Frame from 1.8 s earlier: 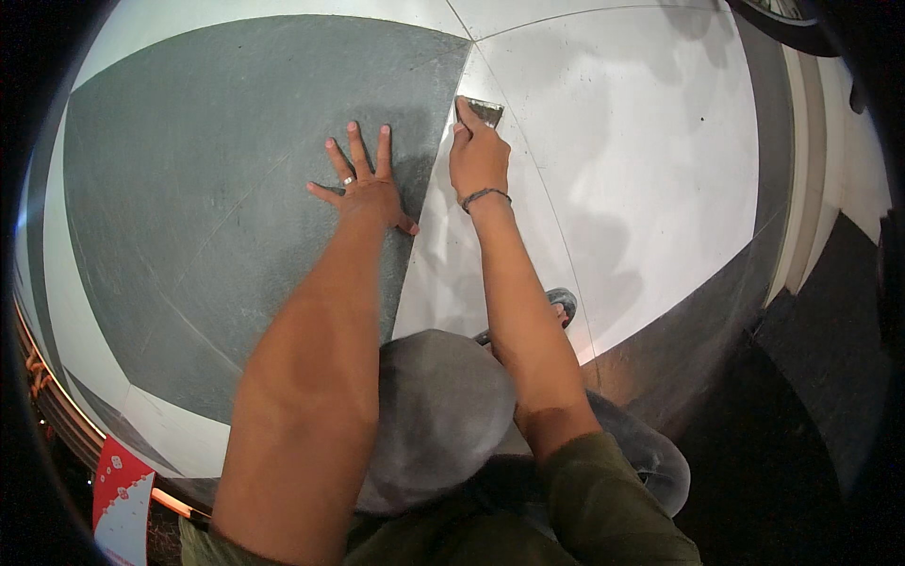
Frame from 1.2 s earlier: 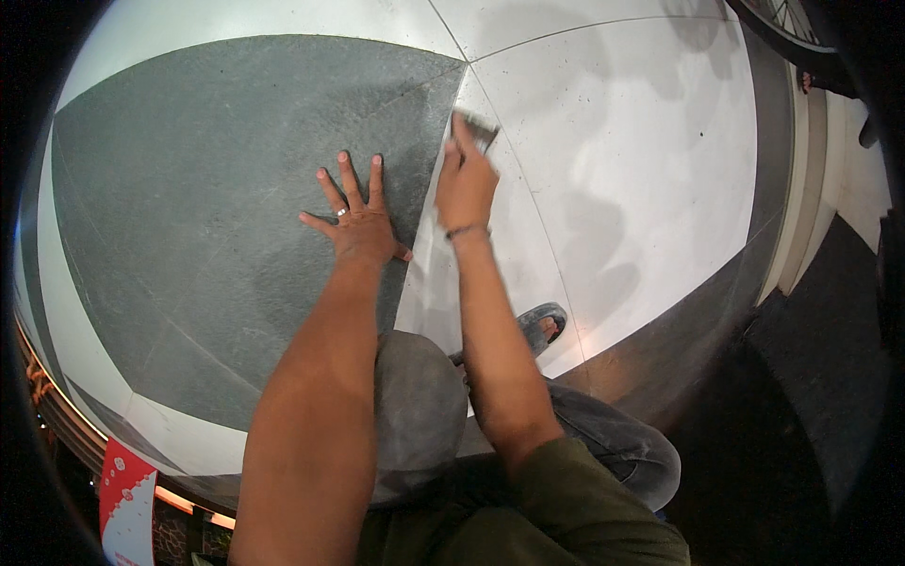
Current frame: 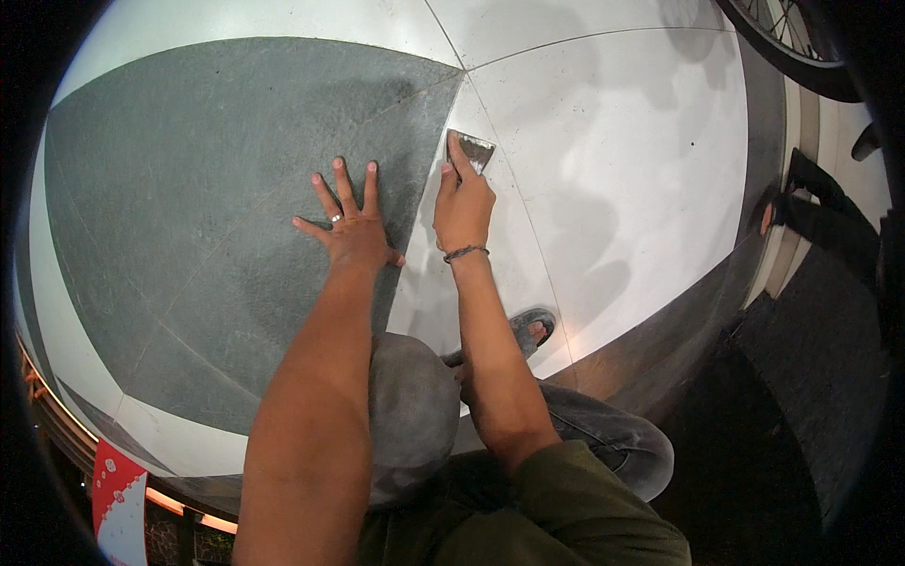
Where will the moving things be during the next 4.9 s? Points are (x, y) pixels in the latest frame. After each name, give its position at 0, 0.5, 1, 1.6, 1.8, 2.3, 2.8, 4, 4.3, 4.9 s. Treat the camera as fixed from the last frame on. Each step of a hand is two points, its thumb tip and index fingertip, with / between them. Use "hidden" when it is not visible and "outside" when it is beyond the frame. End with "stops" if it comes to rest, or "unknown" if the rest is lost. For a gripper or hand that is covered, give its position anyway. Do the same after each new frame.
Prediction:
metal putty knife scraper: (474, 156) (490, 114) (479, 129) (489, 167) (498, 122) (435, 62) (442, 73) hidden hidden (634, 303)
left hand: (403, 261)/(370, 167) (404, 262)/(371, 165) (401, 265)/(366, 167) (405, 266)/(371, 167) (405, 264)/(377, 166) (397, 248)/(384, 160) (392, 252)/(384, 160) (357, 211)/(339, 122) (347, 174)/(338, 123) (288, 307)/(262, 265)
right hand: (450, 160)/(455, 127) (454, 136)/(463, 104) (454, 134)/(460, 105) (472, 180)/(501, 145) (495, 142)/(535, 100) (448, 66)/(449, 57) (466, 70)/(460, 65) (457, 482)/(459, 478) (505, 441)/(508, 434) (618, 316)/(628, 305)

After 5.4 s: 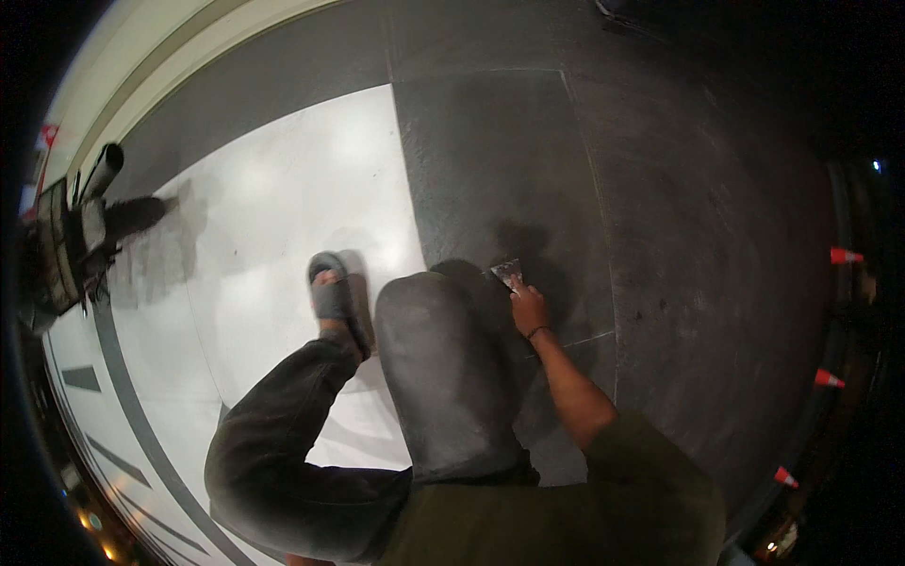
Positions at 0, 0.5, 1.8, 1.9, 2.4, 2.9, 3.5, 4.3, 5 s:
metal putty knife scraper: (511, 276) (571, 305) (546, 147) (519, 123) (400, 89) (394, 98) (391, 90) (411, 75) (546, 89)
left hand: (260, 422)/(260, 414) (333, 191)/(336, 196) (349, 168)/(369, 139) (345, 168)/(364, 140) (391, 158)/(378, 131) (397, 160)/(379, 134) (396, 193)/(378, 171) (381, 204)/(367, 187) (365, 202)/(357, 193)
right hand: (511, 296)/(511, 275) (564, 322)/(575, 319) (555, 157)/(562, 143) (532, 129)/(533, 116) (418, 87)/(403, 78) (403, 92)/(396, 85) (395, 93)/(392, 83) (418, 79)/(404, 69) (556, 100)/(541, 94)

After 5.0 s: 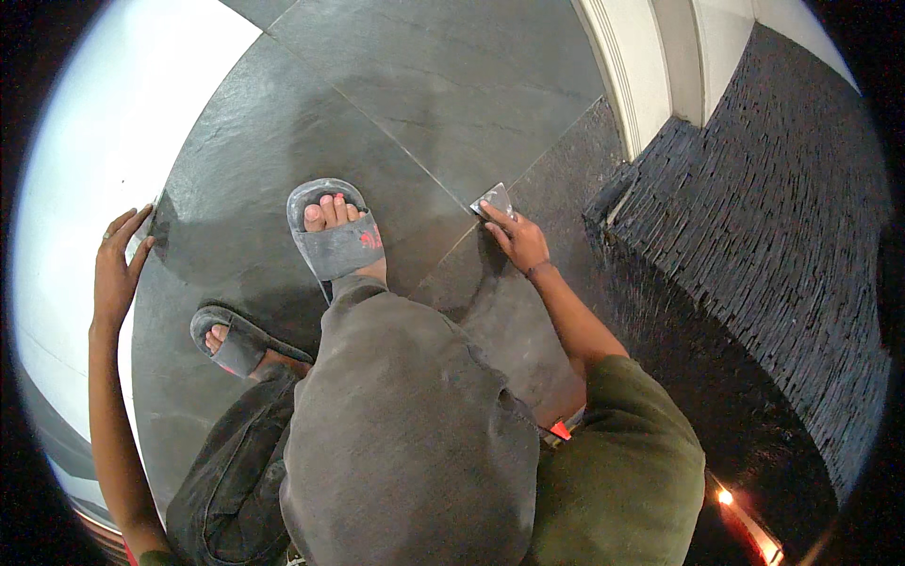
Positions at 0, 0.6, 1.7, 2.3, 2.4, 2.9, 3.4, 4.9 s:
metal putty knife scraper: (496, 205) (493, 208) (449, 157) (397, 99) (421, 123) (403, 104) (341, 37) (331, 51)
right hand: (490, 228)/(484, 204) (481, 229)/(473, 206) (440, 179)/(427, 153) (393, 126)/(378, 98) (411, 148)/(396, 122) (394, 120)/(370, 100) (339, 65)/(317, 50) (339, 72)/(338, 12)

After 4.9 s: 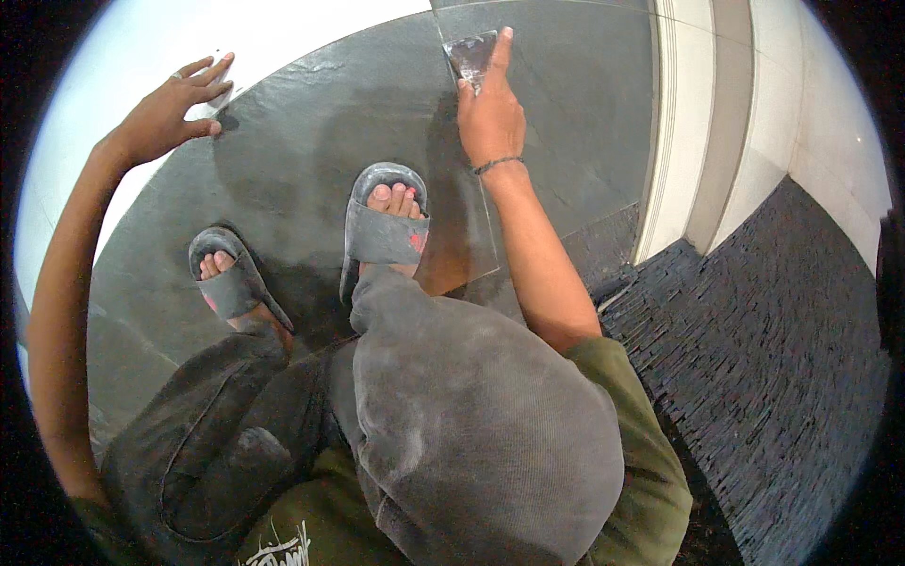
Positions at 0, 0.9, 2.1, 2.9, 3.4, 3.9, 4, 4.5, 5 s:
metal putty knife scraper: (474, 62) (464, 28) (469, 27) (480, 43) (474, 29) (471, 30) (461, 9) outside outside
left hand: (200, 136)/(222, 83) (213, 132)/(228, 89) (300, 25)/outside (311, 21)/outside (322, 15)/outside unknown
right hand: (468, 83)/(501, 35) (474, 36)/(482, 11) (458, 55)/(443, 22) (475, 73)/(458, 40) (470, 67)/(451, 32) (462, 49)/(445, 20) (453, 38)/(438, 8) (453, 17)/outside (450, 15)/outside

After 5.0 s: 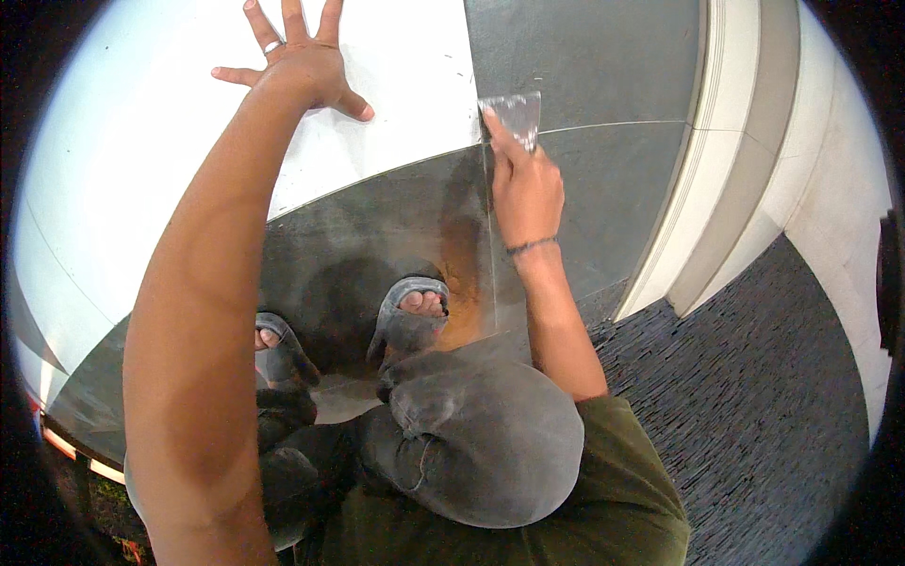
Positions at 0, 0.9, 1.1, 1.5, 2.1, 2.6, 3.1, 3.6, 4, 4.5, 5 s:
metal putty knife scraper: (515, 123) (507, 3) (509, 58) outside outside outside hidden outside outside (505, 110) (506, 143)
left hand: (369, 117)/outside (356, 104)/outside (357, 109)/outside (360, 115)/outside (376, 124)/outside (374, 128)/(342, 1) (355, 136)/(320, 10) (372, 124)/outside (377, 117)/outside (367, 116)/outside (366, 114)/outside
right hand: (500, 143)/(491, 114) (495, 29)/outside (494, 81)/(479, 56) (482, 22)/outside outside unknown

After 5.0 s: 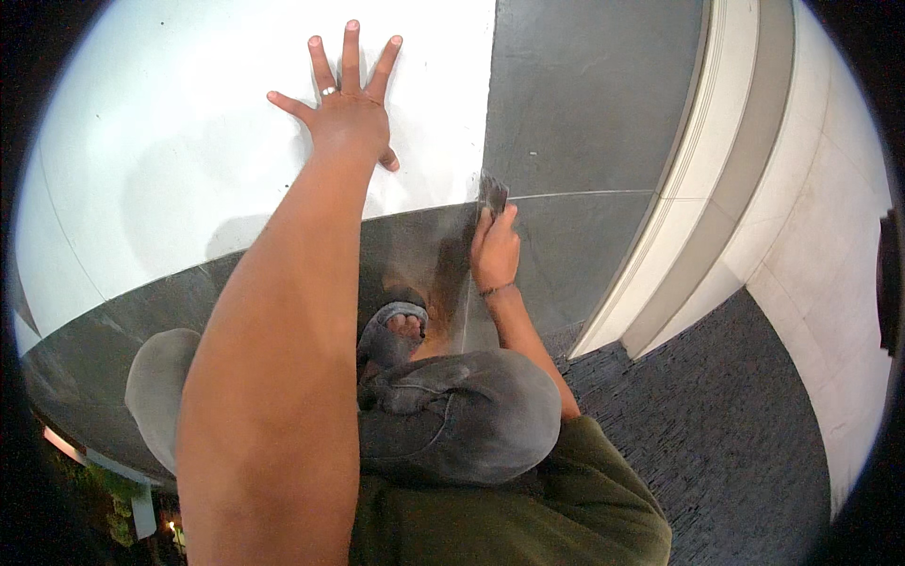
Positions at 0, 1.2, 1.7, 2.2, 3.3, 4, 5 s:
metal putty knife scraper: (493, 198) (499, 119) (499, 108) (496, 184) (473, 377) (414, 365) (465, 360)
left hand: (384, 158)/(396, 42) (389, 166)/(373, 39) unknown
right hand: (484, 212)/(501, 208) (488, 145)/(506, 137) (486, 130)/(507, 121) (482, 202)/(500, 195) (455, 375)/(475, 380) (403, 371)/(422, 363) (450, 365)/(483, 362)

